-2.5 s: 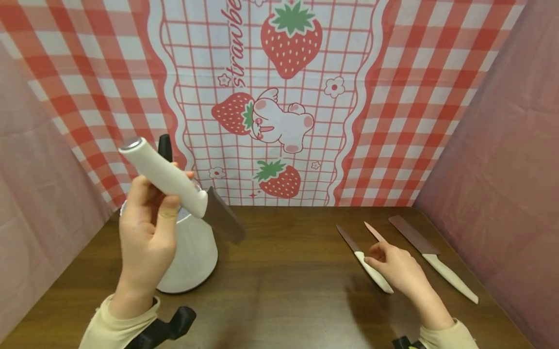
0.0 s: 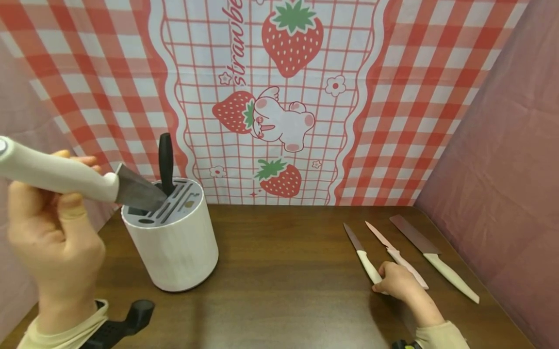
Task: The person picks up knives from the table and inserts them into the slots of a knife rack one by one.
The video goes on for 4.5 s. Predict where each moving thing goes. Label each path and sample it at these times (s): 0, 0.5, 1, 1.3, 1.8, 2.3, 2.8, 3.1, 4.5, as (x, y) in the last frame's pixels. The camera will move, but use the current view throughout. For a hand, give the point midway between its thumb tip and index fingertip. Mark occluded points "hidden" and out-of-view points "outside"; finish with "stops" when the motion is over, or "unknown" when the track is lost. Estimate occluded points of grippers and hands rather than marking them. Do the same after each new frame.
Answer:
large white-handled knife: (96, 185) (106, 186) (114, 182) (114, 180) (118, 176) (129, 180) (135, 182) (139, 187) (153, 188)
small cream-handled knife: (363, 257) (363, 257) (363, 257) (365, 256) (366, 255) (367, 250) (368, 246) stops
left hand: (78, 169) (91, 170) (104, 164) (103, 159) (111, 153) (127, 160) (137, 167) (141, 173) (155, 174)
right hand: (381, 281) (381, 281) (382, 281) (384, 281) (385, 279) (390, 267) (391, 259) (391, 255) (391, 251)

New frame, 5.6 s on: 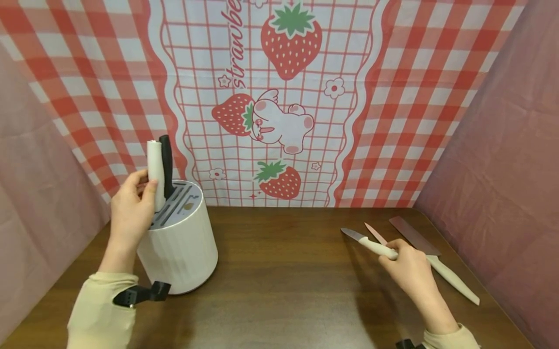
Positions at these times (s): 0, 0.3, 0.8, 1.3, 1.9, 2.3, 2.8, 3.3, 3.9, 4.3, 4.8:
small cream-handled knife: (369, 243) (368, 243) (368, 240) (366, 235) (363, 233) (358, 235) (352, 239) (338, 240) (314, 247) (305, 251) (296, 256)
left hand: (159, 174) (158, 174) (151, 176) (148, 181) (177, 191) (193, 197) (209, 203) (232, 212) (256, 218) (277, 227) (292, 239)
right hand: (390, 251) (390, 250) (389, 244) (386, 235) (382, 223) (375, 220) (363, 218) (349, 214) (327, 211) (316, 217) (307, 226)

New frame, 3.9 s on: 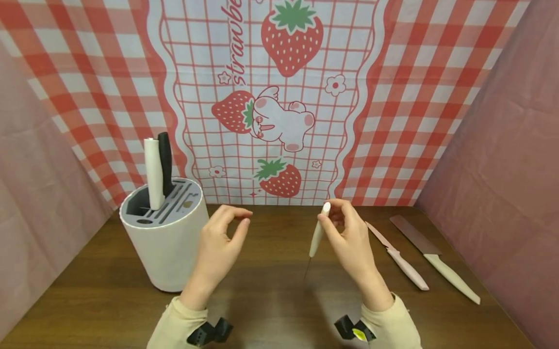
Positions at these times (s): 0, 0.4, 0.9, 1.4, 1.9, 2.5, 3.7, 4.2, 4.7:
small cream-handled knife: (314, 245) (305, 250) (296, 255) (290, 254) (290, 257) (286, 254) (250, 229) (226, 215) (217, 208)
left hand: (256, 216) (277, 226) (292, 238) (299, 246) (300, 248) (296, 245) (255, 222) (231, 208) (218, 202)
right hand: (328, 210) (316, 215) (307, 224) (303, 228) (302, 228) (311, 224) (332, 219) (333, 226) (343, 238)

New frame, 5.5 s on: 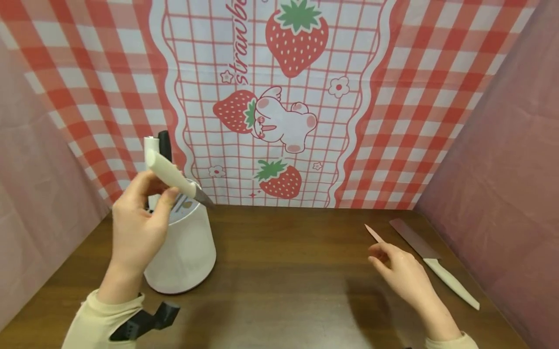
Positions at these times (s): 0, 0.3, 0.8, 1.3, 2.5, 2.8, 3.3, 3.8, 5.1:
small cream-handled knife: (184, 185) (167, 180) (153, 174) (143, 170) (170, 184) (169, 184) (170, 186) (173, 187) (176, 182)
pink knife: (381, 241) (381, 241) (381, 241) (381, 241) (381, 241) (381, 241) (404, 262) stops
left hand: (183, 179) (161, 172) (144, 164) (137, 161) (168, 179) (168, 179) (171, 183) stops
right hand: (372, 253) (380, 255) (391, 260) (403, 265) (406, 275) (412, 275) (416, 278) stops

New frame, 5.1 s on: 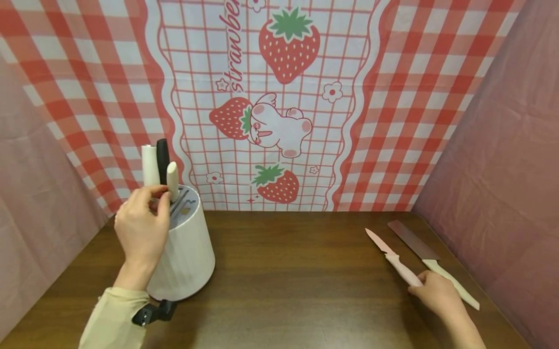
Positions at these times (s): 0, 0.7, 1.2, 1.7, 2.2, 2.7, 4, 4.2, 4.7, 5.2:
pink knife: (393, 259) (396, 251) (396, 248) (395, 244) (391, 242) (386, 244) (345, 254) (338, 257) (319, 259) (305, 263)
left hand: (172, 188) (174, 191) (175, 197) (184, 204) (194, 213) (201, 220) (246, 236) (255, 240) (280, 249) (296, 255)
right hand: (416, 282) (418, 263) (419, 257) (418, 248) (412, 237) (405, 234) (361, 226) (351, 227) (330, 229) (314, 235)

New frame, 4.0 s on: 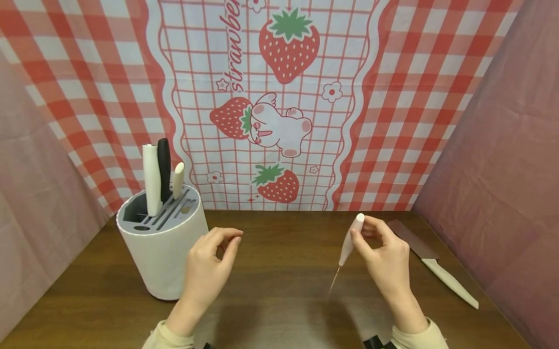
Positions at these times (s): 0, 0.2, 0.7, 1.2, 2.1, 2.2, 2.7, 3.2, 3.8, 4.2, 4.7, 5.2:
pink knife: (345, 253) (337, 256) (318, 258) (305, 261) (297, 257) (296, 258) (291, 257) (271, 251) (244, 242) (225, 237) (191, 221) (162, 206)
left hand: (246, 235) (255, 239) (280, 247) (295, 253) (302, 259) (302, 259) (297, 258) (279, 251) (250, 239) (229, 233) (192, 216) (156, 201)
right hand: (360, 224) (351, 226) (330, 227) (314, 234) (303, 243) (303, 244) (305, 242) (319, 238) (345, 241) (356, 245) (372, 247) (390, 250)

